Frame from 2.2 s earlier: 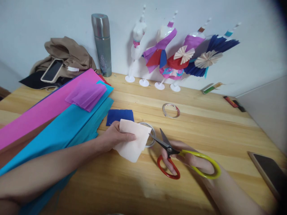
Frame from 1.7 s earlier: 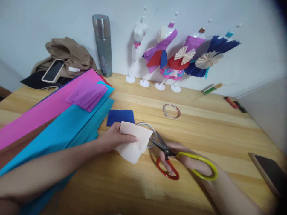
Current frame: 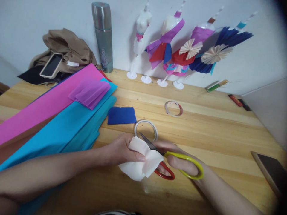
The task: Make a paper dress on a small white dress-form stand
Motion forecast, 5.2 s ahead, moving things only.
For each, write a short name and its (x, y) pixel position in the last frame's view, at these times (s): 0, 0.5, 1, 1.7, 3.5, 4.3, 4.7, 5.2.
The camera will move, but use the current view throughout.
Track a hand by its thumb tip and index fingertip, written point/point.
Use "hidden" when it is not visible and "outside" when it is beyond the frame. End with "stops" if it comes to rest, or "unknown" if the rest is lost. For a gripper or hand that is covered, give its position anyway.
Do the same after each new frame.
scissors with red and yellow handles: (161, 153) (169, 143) (173, 138) outside stops
long cream paper strip: (143, 159) (141, 155) (134, 137) (138, 133) (145, 149) (143, 151) (140, 140) (145, 154)
folded cream paper piece: hidden hidden hidden (115, 167) (53, 189) stops
left hand: (148, 162)/(140, 160) (148, 160)/(147, 154) (144, 139)/(139, 131) (132, 147)/(125, 141) (146, 141)/(137, 141) (146, 146)/(140, 125) (139, 134)/(137, 116) (146, 152)/(146, 136)
right hand: (171, 166)/(148, 161) (170, 147)/(163, 149) (174, 140)/(166, 128) (144, 130)/(148, 125) (151, 149)/(154, 146) (157, 160)/(151, 152) (148, 149)/(144, 141) (147, 151)/(148, 153)

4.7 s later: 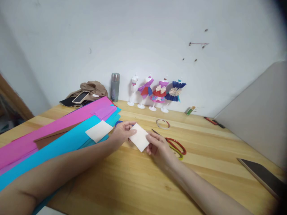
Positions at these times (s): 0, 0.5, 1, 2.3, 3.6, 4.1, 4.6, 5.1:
long cream paper strip: (139, 137) (143, 144) (138, 145) (137, 147) (128, 136) (147, 137) (132, 124) (124, 115)
left hand: (139, 131)/(137, 124) (144, 142)/(144, 134) (140, 139)/(141, 143) (139, 137)/(132, 146) (126, 117)/(124, 118) (143, 142)/(144, 130) (128, 118)/(127, 117) (120, 113)/(120, 112)
right hand: (144, 135)/(142, 137) (143, 136)/(146, 145) (141, 137)/(144, 147) (142, 138)/(145, 148) (136, 145)/(142, 151) (151, 134)/(152, 141) (143, 141)/(143, 144) (145, 144)/(145, 146)

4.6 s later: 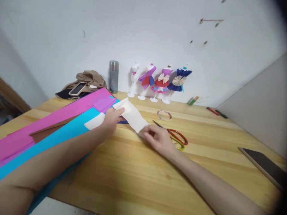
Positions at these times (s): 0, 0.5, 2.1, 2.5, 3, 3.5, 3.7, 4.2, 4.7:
long cream paper strip: (132, 115) (124, 107) (129, 109) (138, 117) (138, 123) (138, 124) (141, 130) (139, 136) (141, 136)
left hand: (128, 109)/(126, 109) (119, 104)/(119, 103) (124, 105)/(125, 103) (137, 116)/(132, 116) (137, 117)/(135, 118) (136, 118)/(136, 119) (136, 127)/(141, 126) (137, 129)/(141, 115) (135, 127)/(143, 116)
right hand: (143, 133)/(144, 136) (146, 136)/(145, 137) (158, 143)/(160, 145) (163, 126)/(159, 125) (178, 139)/(175, 142) (168, 131)/(169, 134) (156, 119)/(150, 122) (146, 131)/(146, 131) (144, 134)/(143, 128)

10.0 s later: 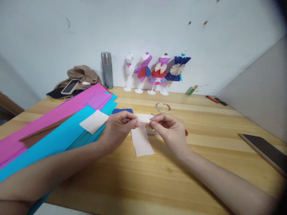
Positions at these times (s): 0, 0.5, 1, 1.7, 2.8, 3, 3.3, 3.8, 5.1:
right hand: (148, 123)/(151, 123) (148, 122)/(151, 120) (149, 121)/(146, 118) (148, 122)/(151, 122) (149, 122)/(148, 121) (149, 122)/(146, 120) (148, 122)/(146, 120) (147, 122)/(146, 122) (147, 122)/(145, 119)

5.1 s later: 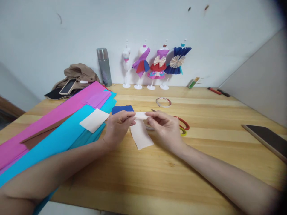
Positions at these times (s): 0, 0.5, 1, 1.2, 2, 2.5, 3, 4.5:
right hand: (147, 118)/(144, 115) (147, 119)/(145, 118) (145, 120)/(148, 121) (146, 120)/(149, 121) (147, 121)/(144, 118) (147, 120)/(144, 120) (147, 119)/(145, 119) (146, 121)/(148, 122)

